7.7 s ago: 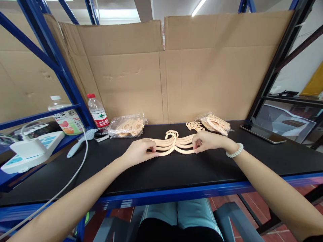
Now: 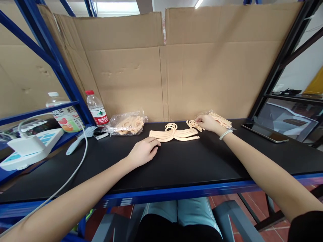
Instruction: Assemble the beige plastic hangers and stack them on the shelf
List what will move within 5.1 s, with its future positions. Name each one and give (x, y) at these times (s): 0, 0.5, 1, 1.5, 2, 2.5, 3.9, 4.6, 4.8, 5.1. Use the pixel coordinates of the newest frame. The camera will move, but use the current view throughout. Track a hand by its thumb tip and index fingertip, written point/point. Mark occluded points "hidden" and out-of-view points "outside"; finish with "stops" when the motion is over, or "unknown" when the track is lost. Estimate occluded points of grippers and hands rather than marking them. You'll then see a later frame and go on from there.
bunch of beige plastic hanger bodies: (173, 134) (173, 134) (170, 132) (168, 130) (171, 128) stops
left hand: (156, 147)/(160, 147) (162, 149)/(163, 140) (175, 142)/(171, 132) (172, 137)/(167, 129) (166, 136)/(165, 133) (165, 135)/(165, 136) (165, 132)/(163, 132) (166, 133)/(167, 132) (166, 132)/(167, 132) (168, 132)/(168, 134)
right hand: (200, 123)/(196, 123) (192, 126)/(191, 128) (174, 140)/(178, 130) (170, 135)/(174, 127) (196, 126)/(192, 124) (195, 126)/(193, 128) (198, 111)/(199, 111) (191, 125)/(191, 123) stops

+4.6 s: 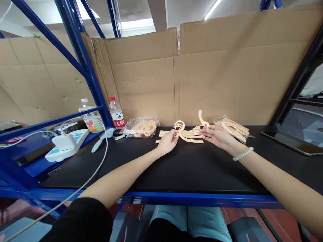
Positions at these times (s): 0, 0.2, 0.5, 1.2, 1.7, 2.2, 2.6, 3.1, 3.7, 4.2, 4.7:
beige plastic hanger body: (180, 134) (179, 134) (180, 135) (178, 132) (179, 132) (179, 132) (180, 132) (180, 130) (174, 128) (175, 135) (183, 144)
beige plastic hanger extension arm: (203, 120) (206, 119) (205, 119) (213, 129) (212, 129) (212, 129) (211, 128) (214, 126) (214, 124) (211, 142) (219, 149)
left hand: (177, 137)/(179, 136) (178, 136)/(179, 136) (180, 136)/(179, 138) (179, 134)/(179, 135) (180, 133)/(179, 135) (180, 133)/(179, 135) (180, 134)/(180, 135) (181, 132)/(180, 134) (177, 128)/(176, 131) (176, 136)/(174, 135) (169, 152)/(170, 150)
right hand: (204, 130)/(203, 128) (202, 129)/(204, 129) (202, 129)/(205, 130) (204, 136)/(208, 136) (206, 136)/(210, 136) (205, 137)/(210, 136) (205, 136)/(209, 135) (205, 134)/(209, 133) (212, 127)/(215, 126) (220, 143)/(218, 140) (230, 151)/(229, 149)

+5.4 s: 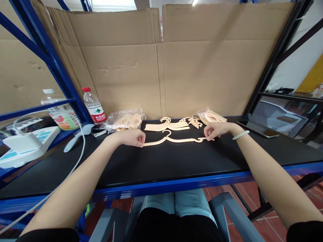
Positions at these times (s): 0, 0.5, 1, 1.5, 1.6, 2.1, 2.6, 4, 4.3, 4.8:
left hand: (142, 146)/(141, 146) (140, 147)/(139, 146) (142, 144)/(141, 144) (143, 144)/(141, 143) (144, 144)/(141, 143) (146, 141)/(144, 140) (146, 142)/(144, 142) (142, 136)/(141, 137) (148, 132)/(149, 130) (155, 130)/(158, 129)
right hand: (208, 141)/(209, 138) (206, 139)/(208, 137) (206, 138)/(209, 136) (205, 138)/(209, 136) (205, 139)/(209, 136) (202, 130)/(207, 130) (203, 134)/(204, 132) (202, 127)/(203, 128) (200, 124)/(200, 126) (199, 124)/(200, 127)

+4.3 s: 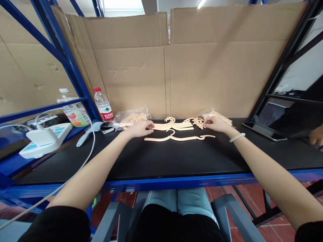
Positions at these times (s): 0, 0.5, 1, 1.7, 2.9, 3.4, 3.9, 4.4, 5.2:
beige plastic hanger body: hidden hidden (171, 125) (171, 116) (166, 122) stops
beige plastic hanger extension arm: hidden hidden hidden (200, 110) (201, 113) (201, 121) (201, 121) (202, 119) (204, 119)
left hand: (153, 131)/(154, 129) (160, 129)/(162, 128) (160, 128)/(162, 129) (160, 123)/(160, 123) (158, 130)/(160, 130) (158, 130)/(160, 130) (159, 131)/(160, 130) (158, 131)/(160, 130) (160, 130)/(163, 130)

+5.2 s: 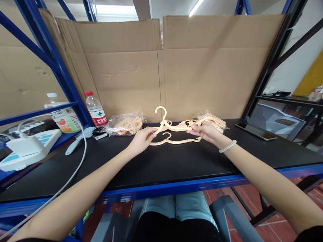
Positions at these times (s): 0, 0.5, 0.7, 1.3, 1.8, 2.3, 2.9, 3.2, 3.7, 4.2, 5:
beige plastic hanger body: (163, 126) (160, 126) (160, 125) (169, 134) (167, 142) stops
beige plastic hanger extension arm: (199, 122) (200, 122) (200, 123) (202, 143) (202, 145) (201, 143) (199, 143) (199, 142) (198, 140) stops
left hand: (156, 134)/(159, 134) (155, 134)/(158, 134) (155, 134)/(158, 132) (156, 142)/(157, 142) (154, 148)/(153, 149) (154, 148)/(153, 149) (155, 147)/(157, 144) (155, 145)/(156, 146) (156, 143)/(157, 143) (152, 142)/(155, 139) (148, 141)/(150, 141)
right hand: (190, 128)/(195, 127) (202, 117)/(202, 118) (203, 120)/(203, 119) (202, 144)/(203, 143) (202, 147)/(204, 144) (203, 143)/(203, 141) (195, 145)/(194, 140) (195, 143)/(194, 141) (195, 140)/(196, 140) (201, 133)/(198, 131) (198, 136)/(199, 137)

